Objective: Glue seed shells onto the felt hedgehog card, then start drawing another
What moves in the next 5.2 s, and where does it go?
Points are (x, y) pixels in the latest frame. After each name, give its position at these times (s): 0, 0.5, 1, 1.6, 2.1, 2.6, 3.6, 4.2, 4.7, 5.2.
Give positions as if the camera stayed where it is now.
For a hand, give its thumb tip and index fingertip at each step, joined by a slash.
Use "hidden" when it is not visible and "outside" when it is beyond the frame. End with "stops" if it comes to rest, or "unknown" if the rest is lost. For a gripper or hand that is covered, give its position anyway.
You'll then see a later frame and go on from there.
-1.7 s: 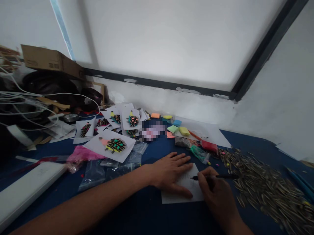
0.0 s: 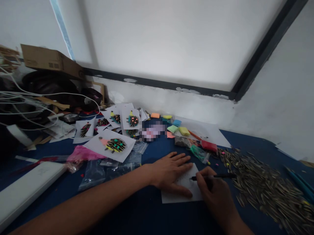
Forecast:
black pen: (213, 177) (211, 177) (213, 177) (214, 176) (214, 176) (213, 177) (220, 174) (219, 174) (218, 176) (217, 176)
right hand: (196, 172)/(197, 183) (195, 172)/(197, 185) (196, 172)/(198, 185) (197, 171)/(198, 182) (197, 171)/(198, 181) (196, 172)/(199, 183) (203, 166)/(205, 180) (201, 168)/(204, 182) (201, 170)/(202, 185) (199, 168)/(195, 177)

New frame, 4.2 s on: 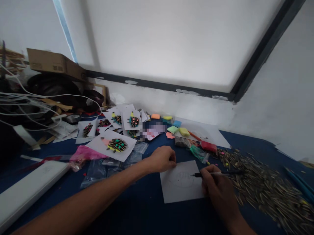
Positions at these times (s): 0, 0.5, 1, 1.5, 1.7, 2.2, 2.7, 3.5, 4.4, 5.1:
black pen: (218, 174) (217, 175) (216, 176) (215, 173) (213, 174) (213, 176) (212, 177) (211, 175) (208, 176) (208, 176)
left hand: (174, 165)/(173, 164) (179, 162)/(179, 163) (181, 160)/(182, 161) (177, 162)/(178, 162) (178, 160)/(179, 161) (185, 170)/(191, 165) (184, 194)/(196, 168) unknown
right hand: (201, 167)/(203, 182) (200, 169)/(202, 184) (198, 168)/(195, 177) (199, 166)/(198, 178) (197, 168)/(197, 180) (197, 171)/(196, 178) (196, 172)/(199, 184) (194, 171)/(197, 184) (191, 172)/(193, 182) (191, 173)/(193, 182)

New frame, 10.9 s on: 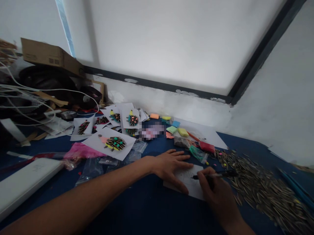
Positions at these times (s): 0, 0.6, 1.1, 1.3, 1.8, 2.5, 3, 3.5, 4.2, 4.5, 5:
black pen: (213, 175) (213, 175) (216, 176) (216, 176) (215, 175) (215, 177) (210, 179) (209, 180) (209, 180) (209, 181) (211, 178)
right hand: (198, 171)/(199, 180) (197, 171)/(199, 182) (199, 171)/(200, 181) (200, 171)/(201, 181) (199, 172)/(200, 181) (199, 172)/(200, 182) (193, 175)/(194, 183) (192, 176)/(193, 183) (192, 176)/(192, 183) (192, 176)/(193, 184) (194, 174)/(196, 183)

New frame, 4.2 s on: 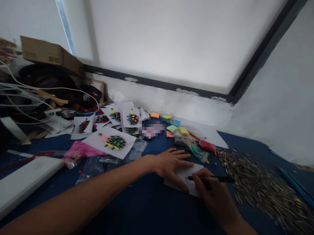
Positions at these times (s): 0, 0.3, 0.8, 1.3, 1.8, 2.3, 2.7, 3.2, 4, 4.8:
black pen: (210, 179) (210, 179) (212, 177) (212, 177) (212, 178) (214, 176) stops
right hand: (192, 175)/(193, 182) (193, 175)/(194, 183) (195, 173)/(196, 181) (195, 172)/(196, 182) (194, 173)/(196, 183) (197, 172)/(197, 181) (197, 172)/(198, 182) stops

